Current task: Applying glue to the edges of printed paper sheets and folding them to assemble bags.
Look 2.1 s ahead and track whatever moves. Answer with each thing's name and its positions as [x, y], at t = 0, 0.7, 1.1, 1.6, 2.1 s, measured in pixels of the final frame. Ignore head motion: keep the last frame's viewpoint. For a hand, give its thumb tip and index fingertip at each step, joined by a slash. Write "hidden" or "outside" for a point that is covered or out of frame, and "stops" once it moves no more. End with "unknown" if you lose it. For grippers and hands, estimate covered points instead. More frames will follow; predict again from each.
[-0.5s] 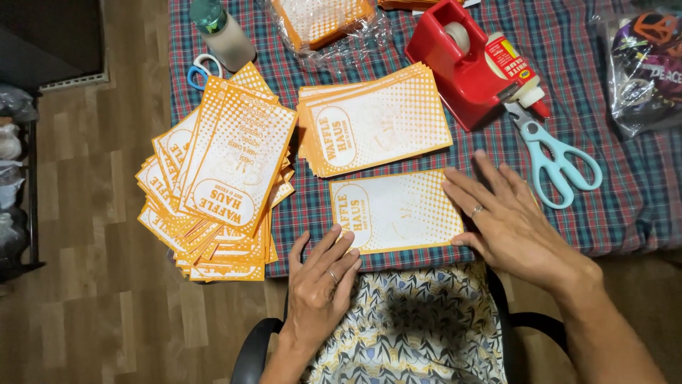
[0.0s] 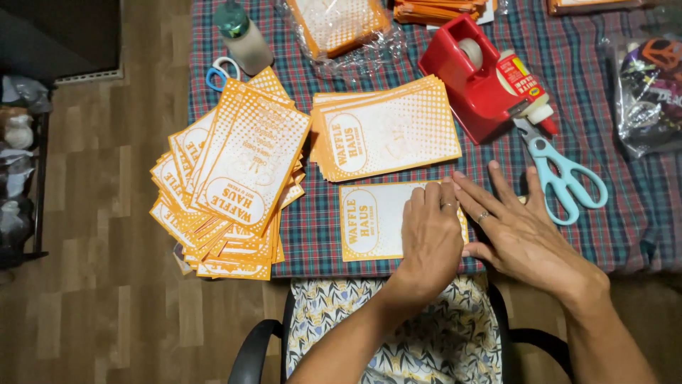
orange and white Waffle Haus paper bag: [403, 221] [403, 220] [406, 224] [234, 137] [232, 155]
left hand: [469, 232]/[447, 177] [341, 206]/[335, 187] [429, 291]/[412, 218] [222, 208]/[226, 158] [355, 208]/[344, 188]
right hand: [469, 251]/[452, 187] [464, 255]/[454, 185] [452, 236]/[458, 184] [433, 161]/[411, 154] [410, 166]/[403, 148]

